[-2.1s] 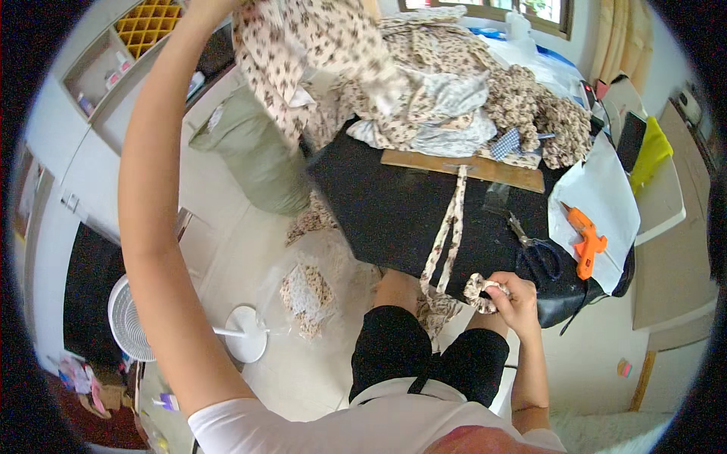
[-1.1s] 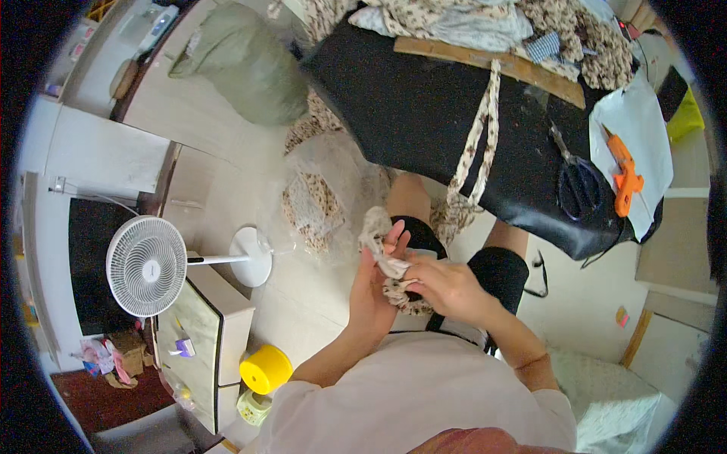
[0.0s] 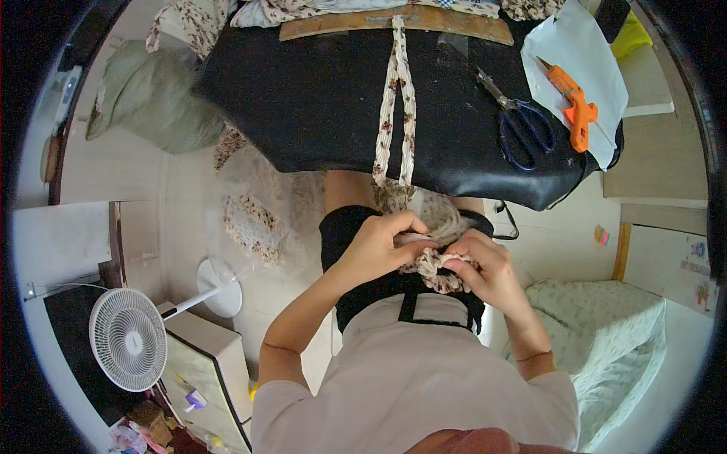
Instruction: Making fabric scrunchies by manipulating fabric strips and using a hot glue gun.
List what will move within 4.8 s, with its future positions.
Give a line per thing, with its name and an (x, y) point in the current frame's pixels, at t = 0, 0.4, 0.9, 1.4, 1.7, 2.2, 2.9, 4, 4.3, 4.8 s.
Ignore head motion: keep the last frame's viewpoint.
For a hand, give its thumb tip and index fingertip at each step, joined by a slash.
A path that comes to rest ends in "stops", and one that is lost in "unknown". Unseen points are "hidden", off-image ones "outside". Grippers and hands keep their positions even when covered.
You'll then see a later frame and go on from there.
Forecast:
floral fabric bow piece: (429, 225) (425, 225) (429, 230) (399, 212) (399, 209) (400, 204) (416, 219) (428, 195) (426, 206) (428, 235)
floral scrunchie: (443, 270) (434, 261) (436, 273) (405, 229) (410, 228) (408, 220) (411, 247) (427, 232) (429, 237) (425, 172)
left hand: (426, 246)/(421, 236) (436, 259)/(431, 239) (430, 277)/(433, 260) (398, 222)/(389, 207) (397, 212)/(383, 196) (402, 208)/(385, 201) (413, 222)/(389, 209) (413, 229)/(429, 194) (405, 220)/(418, 206) (425, 189)/(421, 181)
right hand: (448, 266)/(453, 256) (443, 256)/(450, 247) (452, 254)/(468, 222) (418, 223)/(432, 207) (415, 222)/(430, 205) (419, 217)/(432, 200) (430, 241)/(441, 210) (445, 219)/(435, 202) (446, 218)/(439, 205) (442, 189)/(437, 172)

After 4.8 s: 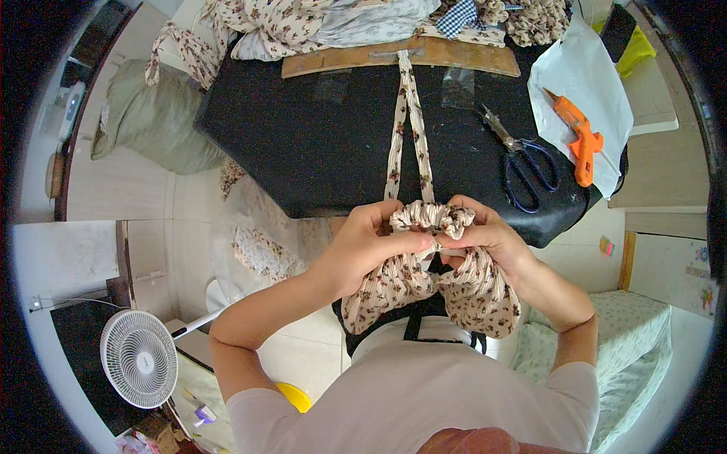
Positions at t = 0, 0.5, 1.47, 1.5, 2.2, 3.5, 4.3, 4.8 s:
floral fabric bow piece: (434, 281) (386, 280) (395, 261) (394, 261) (390, 263) (383, 253) (389, 255) (351, 273)
floral scrunchie: (432, 220) (420, 237) (431, 257) (430, 257) (426, 268) (423, 261) (428, 263) (378, 280)
blue-handled scissors: (521, 159) (521, 159) (521, 159) (521, 159) (521, 159) (508, 210) (479, 215) (471, 237)
left hand: (432, 240)/(428, 227) (415, 239)/(416, 214) (433, 260)/(403, 248) (433, 259)/(403, 248) (422, 239)/(397, 245) (422, 236)/(395, 244) (426, 240)/(400, 249) (387, 263)/(359, 264)
right hand: (448, 239)/(444, 219) (458, 261)/(445, 252) (449, 246)/(451, 230) (449, 246)/(453, 230) (454, 309)/(456, 308) (510, 249)/(535, 228) (471, 240)/(515, 225) (467, 223)/(484, 265)

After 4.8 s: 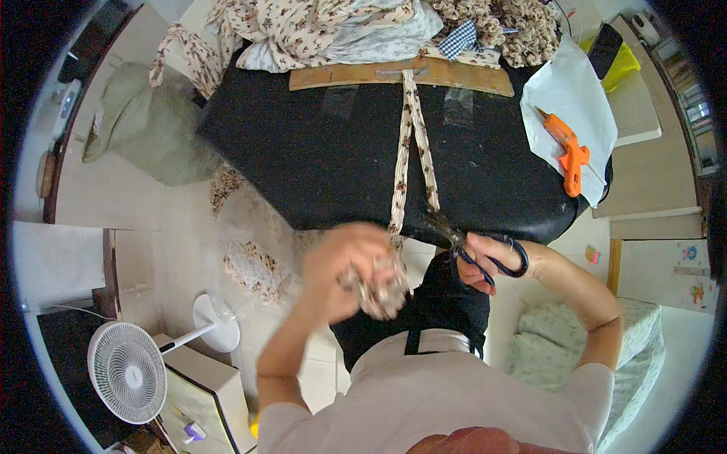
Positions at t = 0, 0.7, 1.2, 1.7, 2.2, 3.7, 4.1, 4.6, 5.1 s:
floral fabric bow piece: (358, 284) (328, 209) (356, 239) (385, 299) (384, 315) (390, 331) (412, 327) (403, 307) (393, 318)
floral scrunchie: (385, 289) (384, 177) (386, 251) (419, 303) (408, 312) (416, 322) (454, 312) (440, 366) (440, 354)
long floral fabric strip: (411, 153) (409, 132) (404, 146) stops
blue-handled scissors: (471, 246) (449, 329) (509, 145) (519, 153) stops
left hand: (393, 273)/(366, 274) (377, 169)/(390, 158) (396, 230)/(369, 230) (422, 279)/(400, 285) (422, 275)/(389, 265) (422, 304)/(409, 281) (429, 327)/(430, 306) (422, 352)/(417, 350) (418, 348)/(403, 335)
right hand: (467, 233)/(482, 273) (452, 351)/(446, 353) (505, 175)/(519, 150) (433, 284)/(417, 252) (434, 285)/(425, 275) (426, 324)/(421, 310) (454, 314)/(459, 300) (431, 363)/(443, 339) (425, 355)/(418, 330)

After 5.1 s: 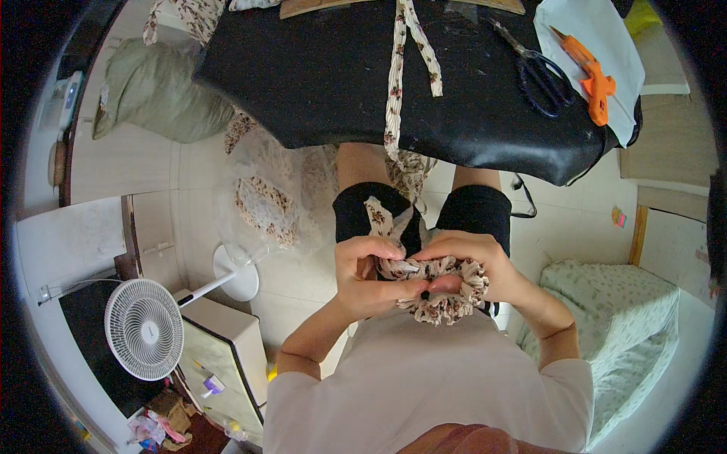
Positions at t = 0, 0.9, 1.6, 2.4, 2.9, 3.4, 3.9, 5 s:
floral fabric bow piece: (394, 244) (306, 262) hidden hidden hidden hidden hidden hidden
floral scrunchie: (448, 291) (220, 252) hidden hidden hidden hidden hidden hidden
long floral fabric strip: (398, 68) (398, 68) (398, 68) (398, 68) (404, 47) (400, 8) outside (406, 73)
left hand: (424, 282)/(404, 262) (202, 252)/(207, 234) (272, 148)/(263, 144) (179, 441)/outside (172, 425)/outside (154, 407)/outside (167, 318)/(352, 391) (410, 154)/(420, 149)
right hand: (431, 290)/(422, 259) (421, 244)/(416, 221) (432, 231)/(432, 221) (432, 2)/outside outside outside unknown

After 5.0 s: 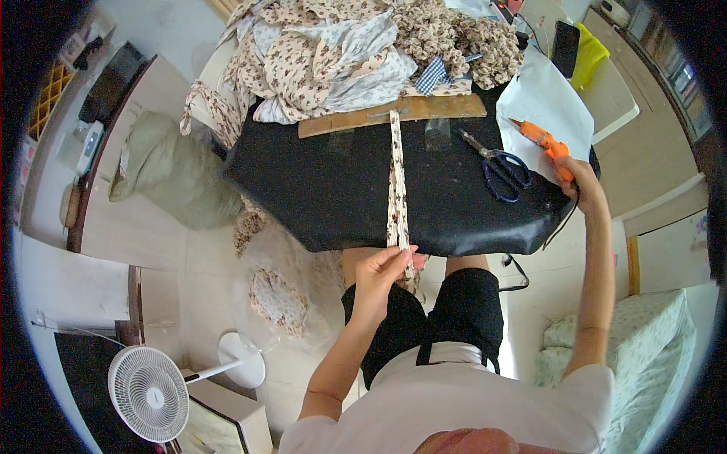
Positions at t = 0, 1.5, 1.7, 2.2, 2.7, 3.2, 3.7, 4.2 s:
long floral fabric strip: (398, 187) (397, 195) (395, 197) (395, 193) (398, 197) (401, 200) stops
orange hot glue gun: (550, 146) (568, 147) (562, 148) (568, 129) (497, 187) (462, 174) (448, 145) (442, 135)
left hand: (405, 254)/(413, 248) (398, 267)/(408, 265) (399, 268)/(407, 266) (401, 268)/(410, 266) (374, 258)/(400, 259) (393, 262)/(410, 261) (400, 268)/(414, 273) (400, 273)/(411, 276)
right hand: (559, 159)/(553, 168) (575, 156)/(560, 164) (567, 143)/(561, 152) (577, 130)/(559, 134) (504, 205)/(493, 199) (466, 191)/(460, 184) (446, 155)/(452, 161) (439, 144)/(450, 153)

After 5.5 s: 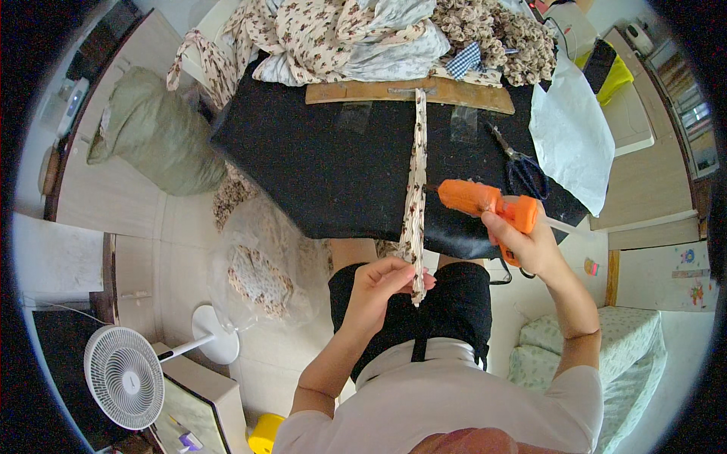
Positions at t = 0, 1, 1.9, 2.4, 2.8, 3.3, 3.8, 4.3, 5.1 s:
orange hot glue gun: (491, 207) (487, 238) (485, 245) (477, 260) (476, 274) (495, 139) (476, 113) (475, 122) (475, 137)
left hand: (409, 268)/(420, 273) (411, 266)/(423, 273) (402, 269)/(420, 273) (404, 270)/(418, 272) (405, 270)/(418, 274) (403, 278)/(412, 279) (387, 282)/(390, 286) (384, 281)/(386, 289) (390, 282)/(394, 289)
right hand: (483, 219)/(495, 233) (481, 256)/(498, 256) (480, 267)/(493, 263) (473, 281)/(494, 274) (474, 294)/(496, 285) (499, 131)/(481, 133) (479, 91)/(464, 112) (478, 102)/(465, 133) (480, 120)/(471, 155)

